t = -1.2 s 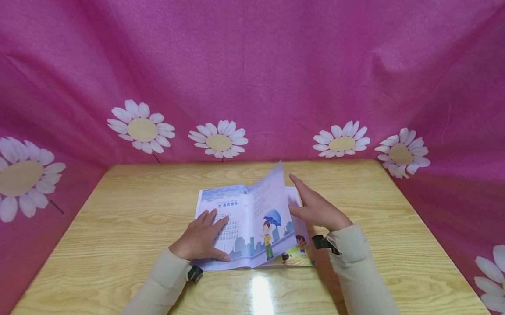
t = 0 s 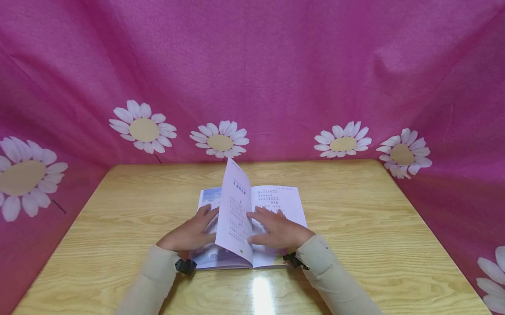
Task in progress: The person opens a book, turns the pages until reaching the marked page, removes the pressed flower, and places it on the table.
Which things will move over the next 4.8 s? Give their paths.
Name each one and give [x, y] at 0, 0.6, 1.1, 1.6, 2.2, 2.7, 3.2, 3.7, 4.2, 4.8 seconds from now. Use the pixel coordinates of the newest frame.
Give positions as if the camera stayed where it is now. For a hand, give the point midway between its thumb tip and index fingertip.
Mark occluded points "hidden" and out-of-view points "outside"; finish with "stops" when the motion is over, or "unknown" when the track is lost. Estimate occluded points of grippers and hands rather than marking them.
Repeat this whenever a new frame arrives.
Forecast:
right hand: [251, 223] [244, 227] [243, 230] unknown

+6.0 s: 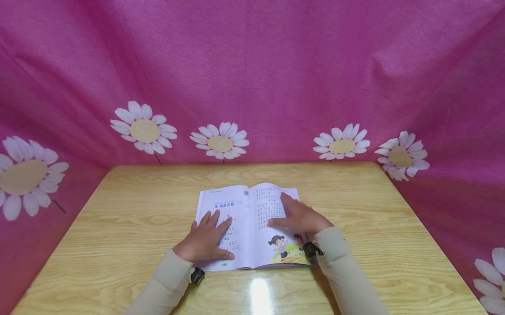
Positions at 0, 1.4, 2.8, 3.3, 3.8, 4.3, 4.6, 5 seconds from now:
right hand: [276, 205] [286, 183] [243, 225] unknown

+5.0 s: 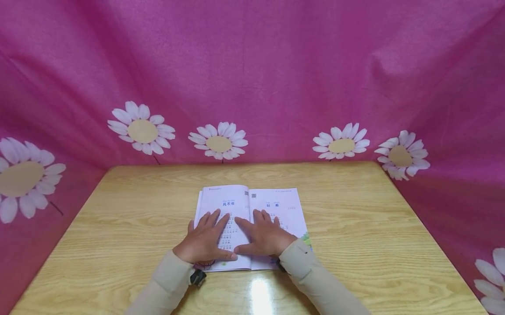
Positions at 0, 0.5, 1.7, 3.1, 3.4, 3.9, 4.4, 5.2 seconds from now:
left hand: [237, 230] [237, 232] [236, 232] [237, 232] [236, 232] [232, 213] [209, 190] [229, 210]
right hand: [239, 229] [248, 218] [277, 208] [276, 195] [281, 182] [266, 187] [243, 227] [238, 233]

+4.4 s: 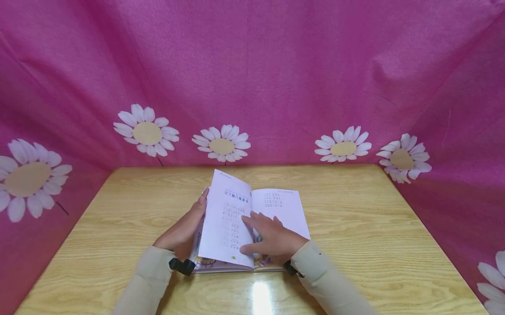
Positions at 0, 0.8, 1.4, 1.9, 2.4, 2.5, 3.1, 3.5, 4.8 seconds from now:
left hand: [212, 191] [232, 211] [243, 235] unknown
right hand: [245, 228] [241, 234] [243, 231] [266, 212] [280, 208] [280, 208] [279, 209] [279, 210] [276, 205]

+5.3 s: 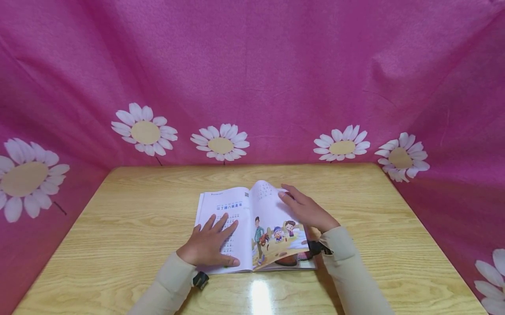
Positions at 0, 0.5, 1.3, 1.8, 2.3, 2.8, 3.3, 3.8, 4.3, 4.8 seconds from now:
right hand: [282, 188] [292, 185] [252, 221] [243, 226] [240, 229] [241, 228] [254, 214] [278, 203] unknown

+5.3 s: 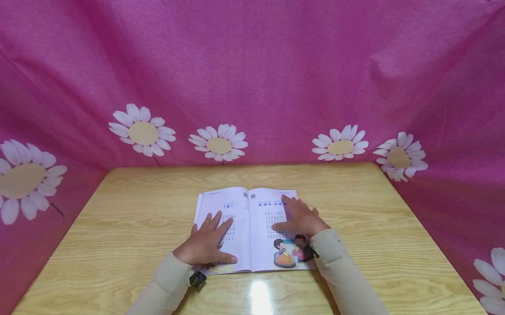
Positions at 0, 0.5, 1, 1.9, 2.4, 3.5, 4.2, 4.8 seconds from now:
right hand: [279, 208] [278, 204] [287, 192] [269, 207] [241, 231] [246, 225] [270, 208] [279, 206]

